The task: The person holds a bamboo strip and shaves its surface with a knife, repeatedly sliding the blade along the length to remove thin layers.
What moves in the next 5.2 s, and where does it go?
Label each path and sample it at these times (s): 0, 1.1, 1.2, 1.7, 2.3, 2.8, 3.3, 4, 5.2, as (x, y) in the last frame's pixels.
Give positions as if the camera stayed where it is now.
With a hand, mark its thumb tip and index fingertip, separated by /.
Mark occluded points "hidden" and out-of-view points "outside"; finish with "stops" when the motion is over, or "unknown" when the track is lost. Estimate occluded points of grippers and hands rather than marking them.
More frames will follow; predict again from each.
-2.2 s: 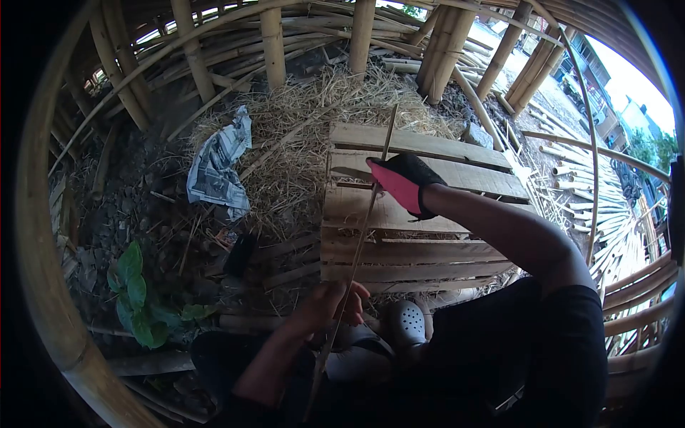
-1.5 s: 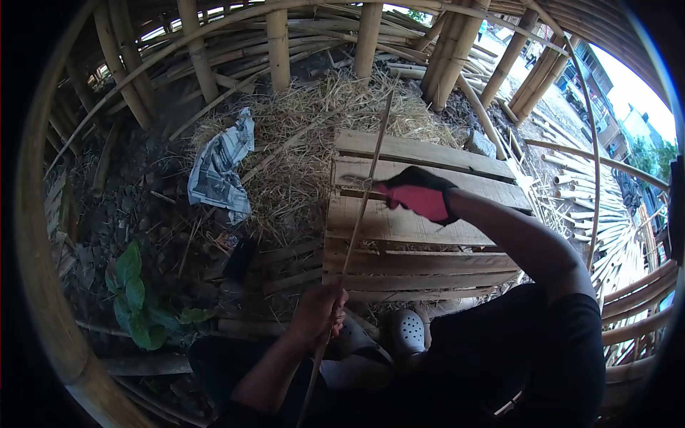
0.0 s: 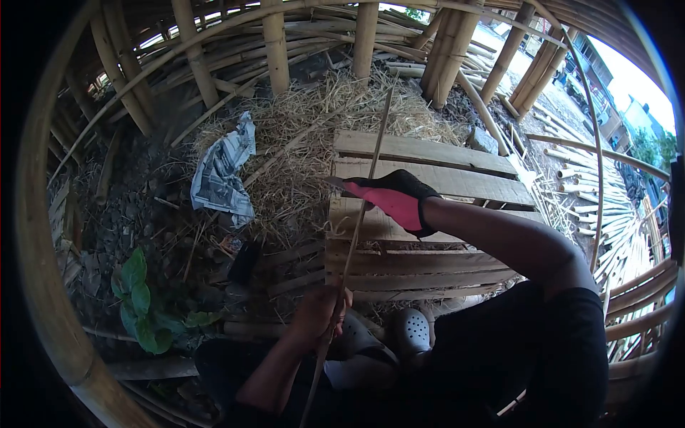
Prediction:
long thin bamboo strip: (353, 246) (376, 223) (374, 223) (370, 221) (371, 218) (368, 218) (369, 216) (370, 215) (370, 222)
knife with steel blade: (351, 187) (417, 129) (417, 134) (384, 170) (371, 193) (374, 188) (374, 155) (352, 110) (390, 167)
left hand: (339, 277)/(347, 303) (343, 287)/(341, 315) (341, 286)/(339, 315) (335, 280)/(335, 311) (337, 277)/(333, 309) (337, 277)/(332, 309) (337, 276)/(333, 308) (338, 278)/(335, 308) (341, 296)/(347, 320)
right hand: (350, 187)/(357, 196) (416, 130)/(422, 147) (419, 132)/(430, 155) (389, 168)/(410, 196) (378, 177)/(398, 207) (379, 174)/(398, 199) (376, 167)/(377, 173) (354, 145)/(353, 144) (398, 158)/(390, 153)

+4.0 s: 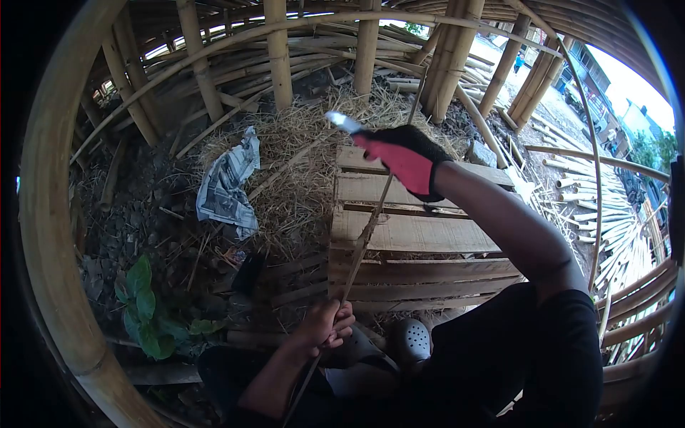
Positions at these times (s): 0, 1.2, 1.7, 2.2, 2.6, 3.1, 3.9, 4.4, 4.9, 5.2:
long thin bamboo strip: (370, 227) (370, 234) (371, 229) (394, 201) (410, 184) (400, 187) (379, 223) (375, 228) (359, 232) (349, 244)
knife with steel blade: (353, 128) (390, 181) (382, 188) (427, 131) (441, 103) (434, 86) (394, 144) (387, 156) (344, 229) (326, 273)
left hand: (340, 287)/(338, 315) (343, 303)/(348, 326) (331, 291)/(335, 315) (348, 293)/(347, 315) (346, 301)/(341, 310) (344, 339)/(345, 330) (306, 357)/(319, 348) (337, 332)/(343, 303) (300, 300)/(319, 294) (317, 291)/(340, 289)
right hand: (355, 162)/(355, 161) (397, 174)/(390, 169) (386, 190)/(401, 191) (424, 131)/(419, 145) (436, 111)/(426, 127) (425, 97)/(411, 118) (393, 155)/(382, 173) (384, 173)/(381, 193) (349, 249)/(354, 250) (341, 295)/(336, 285)

